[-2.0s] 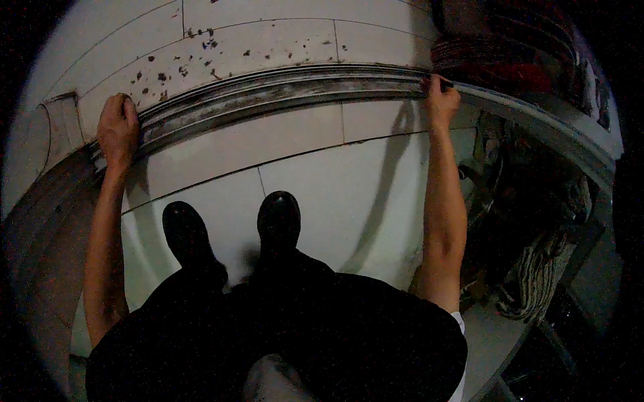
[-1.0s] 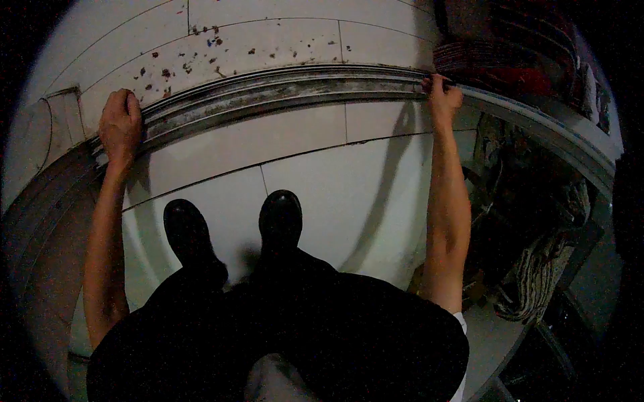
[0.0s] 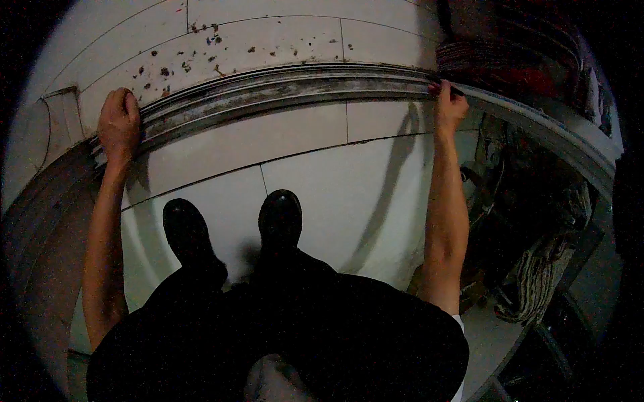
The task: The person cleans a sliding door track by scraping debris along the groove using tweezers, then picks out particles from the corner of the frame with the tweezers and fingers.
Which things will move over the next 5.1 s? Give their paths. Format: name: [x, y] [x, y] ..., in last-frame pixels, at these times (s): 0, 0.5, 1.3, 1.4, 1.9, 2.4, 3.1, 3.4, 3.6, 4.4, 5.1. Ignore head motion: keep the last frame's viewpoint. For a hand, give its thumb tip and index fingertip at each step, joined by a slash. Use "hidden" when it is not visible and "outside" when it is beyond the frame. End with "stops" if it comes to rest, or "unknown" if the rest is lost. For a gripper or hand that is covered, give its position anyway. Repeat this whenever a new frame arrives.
black tweezers: [447, 86] [442, 80] [442, 67] [436, 68] [441, 81] [434, 76] [423, 69] [415, 81] [397, 82] [234, 147] [222, 139]
left hand: [128, 94]/[128, 94] [128, 93]/[127, 94] [128, 93]/[128, 93] [128, 92]/[127, 94] [128, 92]/[126, 94] [128, 92]/[127, 94] [128, 92]/[126, 92] [118, 94]/[121, 93] [113, 110]/[117, 107] [214, 150]/[229, 152] [179, 159]/[177, 150]
right hand: [443, 81]/[441, 84] [437, 74]/[434, 79] [445, 69]/[438, 70] [440, 69]/[436, 70] [435, 76]/[431, 77] [430, 73]/[427, 79] [420, 65]/[418, 67] [413, 75]/[408, 76] [395, 77]/[390, 74] [230, 147]/[225, 129] [216, 143]/[218, 132]

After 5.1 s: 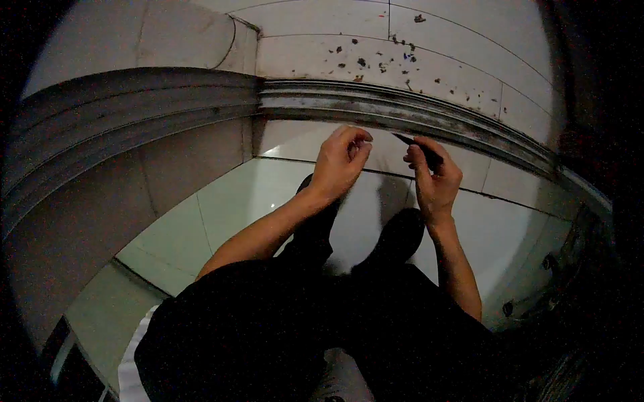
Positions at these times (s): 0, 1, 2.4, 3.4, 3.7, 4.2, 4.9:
black tweezers: [418, 147] [387, 118] [395, 115] [458, 130] [470, 132] [432, 119] [401, 110]
left hand: [367, 145]/[366, 136] [299, 87]/[299, 78] [287, 92]/[289, 82] [291, 91]/[292, 75] [286, 88]/[288, 76] stops
right hand: [413, 148]/[415, 140] [385, 121]/[387, 111] [387, 111]/[387, 110] [450, 118]/[447, 118] [464, 123]/[460, 124] [425, 109]/[422, 113] [392, 103]/[387, 103]

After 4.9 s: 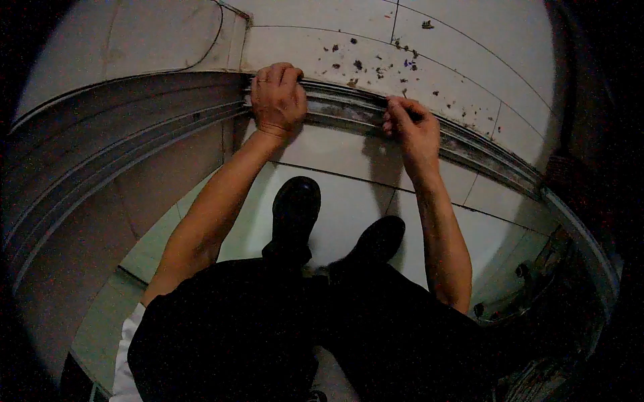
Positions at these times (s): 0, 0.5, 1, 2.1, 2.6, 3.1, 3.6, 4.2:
black tweezers: [399, 109] [418, 113] [394, 108] [375, 91] [389, 107] [356, 98] [356, 84] [390, 145]
left hand: [296, 84]/[299, 73] [297, 83]/[299, 73] [297, 84]/[297, 72] [296, 86]/[296, 71] [299, 86]/[299, 70] [297, 89]/[297, 72] [293, 89]/[295, 70] [359, 127]/[362, 130]
right hand: [391, 103]/[386, 101] [412, 107]/[414, 105] [385, 102]/[384, 102] [377, 90]/[375, 89] [383, 102]/[383, 101] [348, 94]/[349, 94] [359, 82]/[353, 83] [388, 140]/[393, 127]

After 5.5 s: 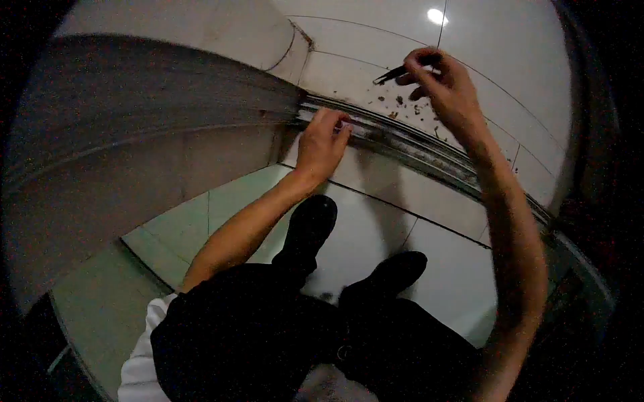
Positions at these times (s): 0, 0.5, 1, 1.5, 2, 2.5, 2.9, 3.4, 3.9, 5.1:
black tweezers: [404, 68] [409, 110] [388, 134] [392, 132] [387, 131] [399, 131] [395, 126] [375, 117] [396, 113] [381, 119]
left hand: [349, 131]/[346, 122] [320, 181]/[324, 173] [340, 176]/[345, 170] [338, 184]/[343, 181] [342, 185]/[346, 183] [331, 147]/[332, 114] [331, 155]/[333, 118] stops
right hand: [407, 60]/[405, 61] [414, 110]/[414, 109] [388, 133]/[389, 125] [391, 131]/[393, 126] [385, 128]/[386, 121] [400, 125]/[399, 123] [398, 122]/[395, 120] [374, 113]/[373, 112] [401, 109]/[400, 108] [382, 116]/[380, 113]

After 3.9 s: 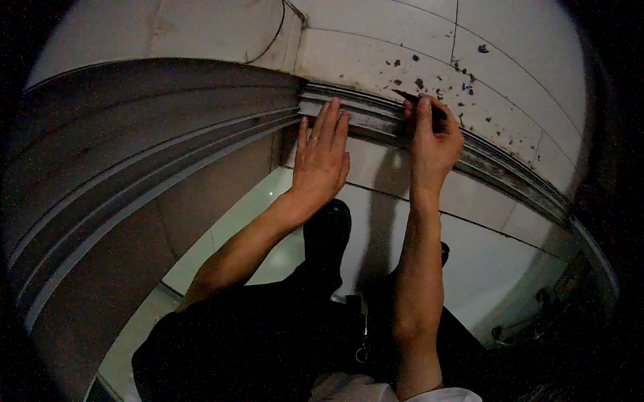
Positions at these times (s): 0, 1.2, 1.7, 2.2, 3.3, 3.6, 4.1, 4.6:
black tweezers: [420, 104] [402, 111] [388, 105] [395, 106] [357, 99] [364, 97] [382, 108] [360, 102]
right hand: [427, 99]/[423, 98] [404, 108]/[400, 104] [392, 100]/[386, 97] [396, 103]/[394, 100] [356, 96]/[357, 92] [369, 96]/[363, 92] [383, 101]/[380, 98] [362, 95]/[357, 92]

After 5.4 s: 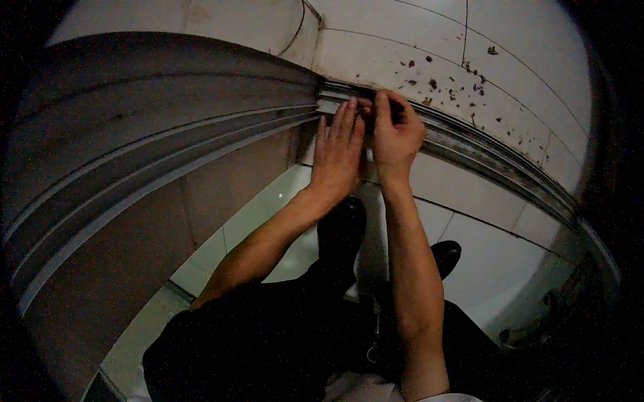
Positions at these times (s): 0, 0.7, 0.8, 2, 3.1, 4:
black tweezers: [380, 100] [417, 104] [424, 102] [420, 110] [388, 83] [458, 119]
right hand: [381, 94]/[378, 92] [421, 98]/[417, 95] [426, 101]/[424, 97] [422, 101]/[417, 100] [405, 85]/[392, 85] [465, 119]/[463, 118]

